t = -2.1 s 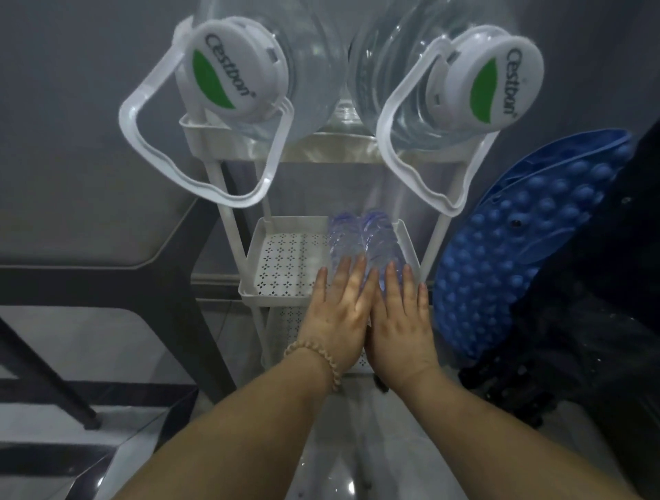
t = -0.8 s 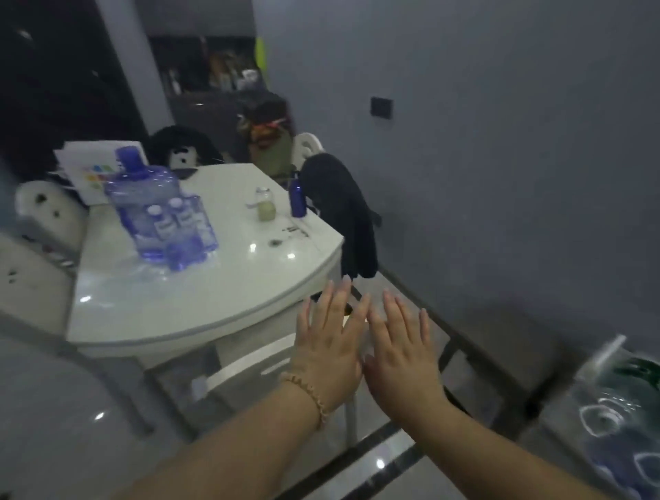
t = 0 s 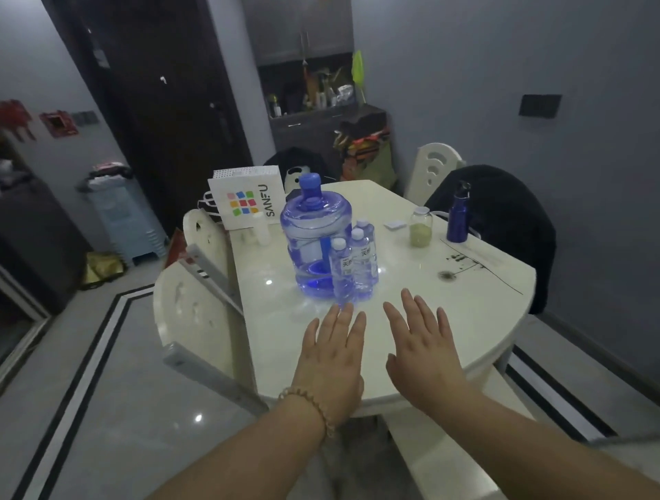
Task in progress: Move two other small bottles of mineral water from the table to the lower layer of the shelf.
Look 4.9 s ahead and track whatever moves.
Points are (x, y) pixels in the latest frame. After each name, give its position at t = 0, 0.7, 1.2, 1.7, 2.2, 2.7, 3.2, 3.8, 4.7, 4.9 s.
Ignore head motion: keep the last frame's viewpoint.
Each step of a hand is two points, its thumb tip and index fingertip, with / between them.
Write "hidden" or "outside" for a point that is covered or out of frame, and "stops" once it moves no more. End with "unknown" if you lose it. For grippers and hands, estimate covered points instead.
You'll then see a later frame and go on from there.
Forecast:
small clear water bottle: (341, 272) (358, 282) (371, 290) (354, 319) (347, 338) (349, 339) (358, 340) (530, 343) outside outside
small clear water bottle: (360, 267) (360, 267) (376, 273) (370, 310) (367, 338) (367, 336) (372, 344) (588, 385) outside outside
left hand: (360, 362)/(360, 308) (345, 258)/(344, 226) (327, 275)/(337, 246) (309, 314)/(321, 303) (297, 351)/(312, 341) (319, 339)/(331, 314) (321, 347)/(333, 314) (447, 440)/(463, 358) outside outside
right hand: (393, 350)/(387, 299) (357, 257)/(351, 229) (351, 261)/(348, 242) (337, 333)/(342, 306) (329, 369)/(339, 344) (323, 345)/(335, 318) (321, 351)/(336, 325) (459, 457)/(489, 386) outside outside

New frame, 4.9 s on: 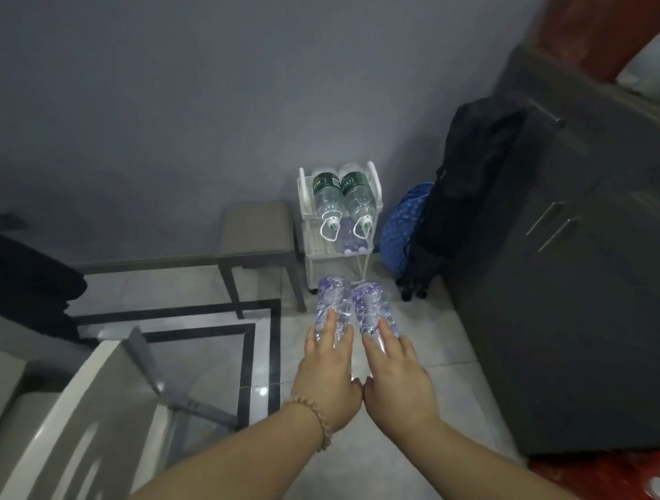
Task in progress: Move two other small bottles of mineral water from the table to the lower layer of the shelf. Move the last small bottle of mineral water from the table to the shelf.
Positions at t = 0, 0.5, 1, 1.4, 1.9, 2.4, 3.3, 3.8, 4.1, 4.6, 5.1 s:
small clear water bottle: (333, 312) (340, 258) (323, 245) (320, 243) (319, 244) (317, 242) (317, 238) (316, 237) (317, 237) (317, 237) hidden
small clear water bottle: (375, 316) (365, 245) (336, 243) (332, 240) (330, 245) (329, 244) (329, 240) (327, 236) (329, 236) (329, 236) hidden
left hand: (361, 372)/(347, 314) (363, 287)/(346, 259) (335, 262)/(331, 246) (330, 252)/(327, 243) (336, 264)/(328, 243) (333, 256)/(330, 245) (325, 250)/(325, 237) (324, 251)/(323, 236) (321, 252)/(320, 237) (325, 259)/(322, 241) (309, 249)/(296, 229)
right hand: (365, 376)/(364, 328) (366, 287)/(357, 264) (337, 264)/(336, 251) (333, 251)/(329, 242) (327, 247)/(328, 246) (332, 258)/(329, 246) (332, 255)/(328, 239) (323, 257)/(326, 237) (325, 259)/(327, 239) (331, 267)/(332, 245) (320, 239)/(311, 221)

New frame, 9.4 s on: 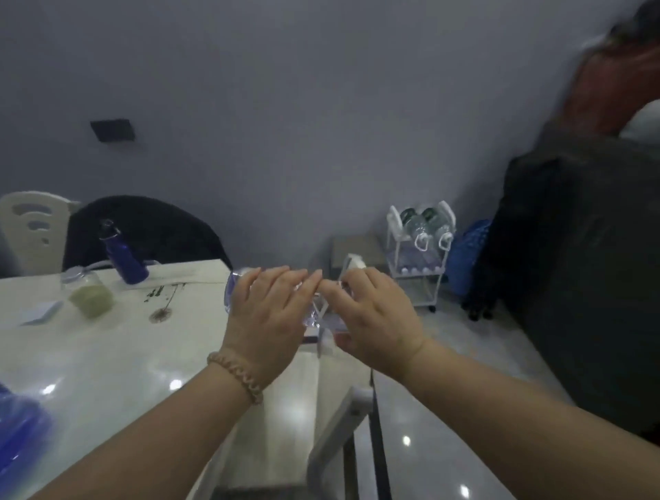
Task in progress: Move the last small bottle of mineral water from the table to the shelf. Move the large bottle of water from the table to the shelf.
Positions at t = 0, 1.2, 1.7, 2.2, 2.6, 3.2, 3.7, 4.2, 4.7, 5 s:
small clear water bottle: (294, 299) (460, 201) (451, 191) (443, 199) (434, 202) (432, 199) (437, 199) (437, 199) (437, 199) hidden
left hand: (304, 306)/(311, 272) (474, 191)/(483, 177) (458, 177)/(456, 164) (439, 201)/(436, 190) (433, 207)/(429, 197) (439, 211)/(427, 199) (436, 208)/(426, 195) (446, 188)/(436, 169) (426, 181)/(413, 160) (387, 212)/(375, 182)
right hand: (342, 333)/(327, 283) (493, 202)/(489, 183) (469, 192)/(465, 178) (449, 197)/(453, 188) (432, 202)/(440, 190) (430, 200)/(433, 190) (433, 203)/(433, 191) (449, 187)/(445, 169) (423, 188)/(415, 166) (378, 222)/(370, 190)

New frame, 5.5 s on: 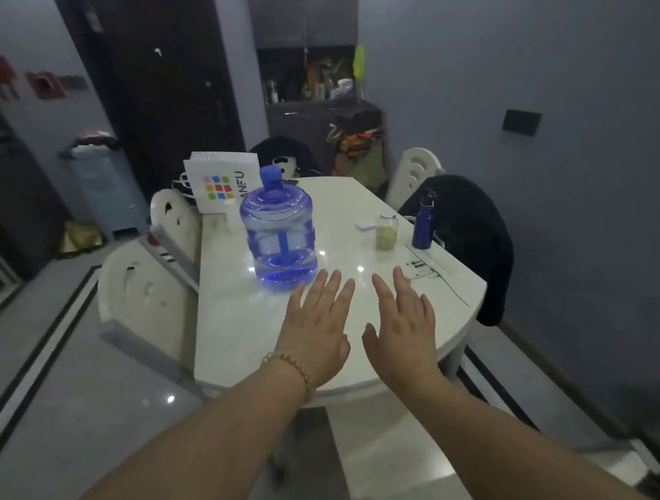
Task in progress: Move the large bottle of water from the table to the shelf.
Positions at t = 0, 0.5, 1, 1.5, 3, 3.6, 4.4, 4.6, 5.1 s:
large blue water jug: (279, 232) (279, 232) (279, 232) (288, 236) (267, 284) (252, 312) (239, 312) stops
left hand: (353, 325)/(350, 273) (257, 247)/(257, 210) (229, 222)/(236, 192) (254, 183)/(262, 160) (231, 224)/(241, 201) (207, 248)/(215, 217) (201, 249)/(218, 236) (198, 246)/(217, 224) (211, 246)/(221, 233)
right hand: (367, 325)/(377, 274) (287, 266)/(290, 230) (253, 234)/(257, 203) (262, 231)/(261, 198) (227, 284)/(233, 243) (214, 323)/(210, 275) (203, 297)/(193, 259) (208, 292)/(199, 260) (208, 294)/(204, 268)

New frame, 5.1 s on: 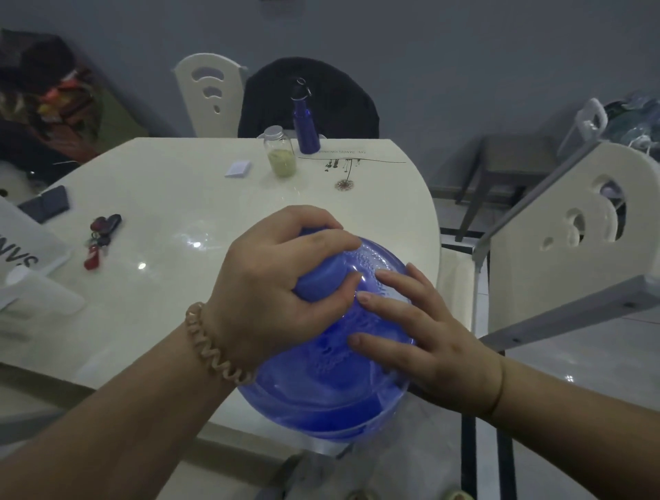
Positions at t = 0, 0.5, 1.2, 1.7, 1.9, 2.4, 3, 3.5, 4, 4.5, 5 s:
large blue water jug: (330, 340) (463, 401) outside outside outside outside outside (623, 25) (580, 43) (558, 63) (557, 75)
left hand: (354, 269)/(348, 236) (522, 294)/(528, 247) unknown
right hand: (355, 351)/(347, 319) (490, 417)/(493, 369) outside outside outside outside outside (628, 38)/(623, 32) (588, 54)/(583, 48) (565, 74)/(560, 67) (564, 85)/(560, 78)

